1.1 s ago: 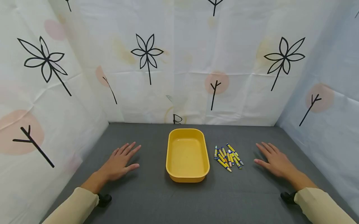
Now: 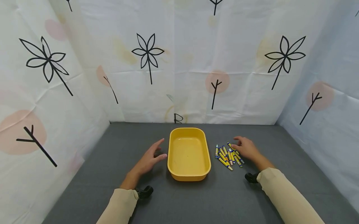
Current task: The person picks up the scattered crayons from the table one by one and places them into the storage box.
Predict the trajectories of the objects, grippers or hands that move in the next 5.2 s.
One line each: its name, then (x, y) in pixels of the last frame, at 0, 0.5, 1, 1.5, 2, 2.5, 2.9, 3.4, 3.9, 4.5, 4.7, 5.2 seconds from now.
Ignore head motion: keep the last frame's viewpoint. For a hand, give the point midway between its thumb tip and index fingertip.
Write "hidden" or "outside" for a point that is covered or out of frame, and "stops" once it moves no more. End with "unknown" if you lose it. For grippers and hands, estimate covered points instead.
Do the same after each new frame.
yellow-wrapped crayon: (232, 147) (232, 147) (230, 144) (222, 129) (201, 126) (189, 137) (186, 141) stops
left hand: (164, 147) (166, 150) (168, 152) (168, 151) (170, 153) stops
right hand: (233, 143) (231, 145) (230, 144) (221, 130) (200, 127) (186, 137) (184, 142) (187, 134) (206, 132) (214, 150) stops

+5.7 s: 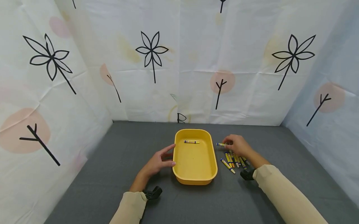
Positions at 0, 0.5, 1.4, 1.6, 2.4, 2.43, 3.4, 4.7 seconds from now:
yellow-wrapped light blue crayon: (223, 145) (216, 129) (188, 138) (187, 141) (189, 147) stops
yellow-wrapped peach crayon: (228, 167) (228, 167) (228, 167) (228, 167) (228, 167) (228, 167) (228, 167) (221, 147)
right hand: (223, 146) (216, 131) (189, 140) (188, 142) (193, 138) (194, 137) (221, 156) (220, 147)

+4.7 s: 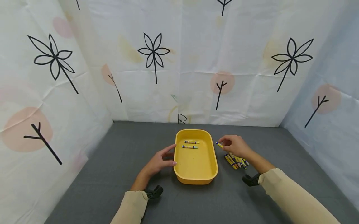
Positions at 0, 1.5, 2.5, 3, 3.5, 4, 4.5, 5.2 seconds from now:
yellow-wrapped peach crayon: (222, 147) (189, 149) stops
yellow-wrapped crayon: (245, 161) (245, 161) (245, 161) (245, 161) (245, 161) (245, 158) (242, 154) (219, 137)
right hand: (220, 147) (187, 146) (213, 136) (227, 147) (241, 154) (242, 156) (239, 150) (216, 136)

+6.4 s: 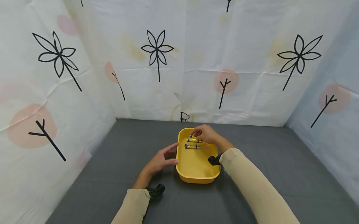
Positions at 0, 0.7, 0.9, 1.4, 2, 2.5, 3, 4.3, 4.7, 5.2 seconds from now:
yellow-wrapped yellow crayon: (247, 163) (247, 163) (247, 163) (247, 163) (247, 163) (247, 163) (249, 163) (220, 133) (206, 134) (196, 142)
right hand: (193, 138) (193, 136) (196, 133) (214, 133) (233, 146) (242, 158) (246, 161) (218, 132) (204, 134) (195, 141)

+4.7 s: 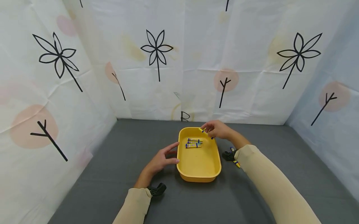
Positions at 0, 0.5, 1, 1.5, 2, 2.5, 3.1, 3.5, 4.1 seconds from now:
yellow-wrapped yellow crayon: (206, 133) (196, 141) (194, 148) stops
yellow-wrapped white crayon: (242, 156) (242, 156) (242, 156) (242, 156) (242, 156) (242, 156) (242, 156) (246, 158) (237, 144)
right hand: (204, 133) (195, 140) (193, 143) (196, 136) (215, 132) (232, 142) (239, 154) (241, 155) (235, 140)

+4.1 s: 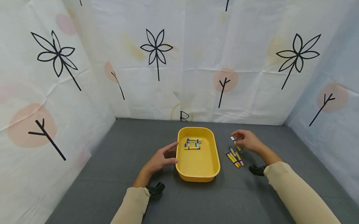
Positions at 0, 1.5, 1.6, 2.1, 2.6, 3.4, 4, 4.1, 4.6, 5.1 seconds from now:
yellow-wrapped white crayon: (236, 144) (195, 143) (195, 144) (193, 151) stops
yellow-wrapped pink crayon: (240, 159) (240, 159) (240, 159) (240, 159) (240, 159) (240, 159) (243, 163) (244, 162) (239, 151) (228, 135)
right hand: (234, 140) (192, 141) (191, 142) (191, 141) (206, 131) (234, 150) (238, 159) (239, 159) (235, 147) (225, 130)

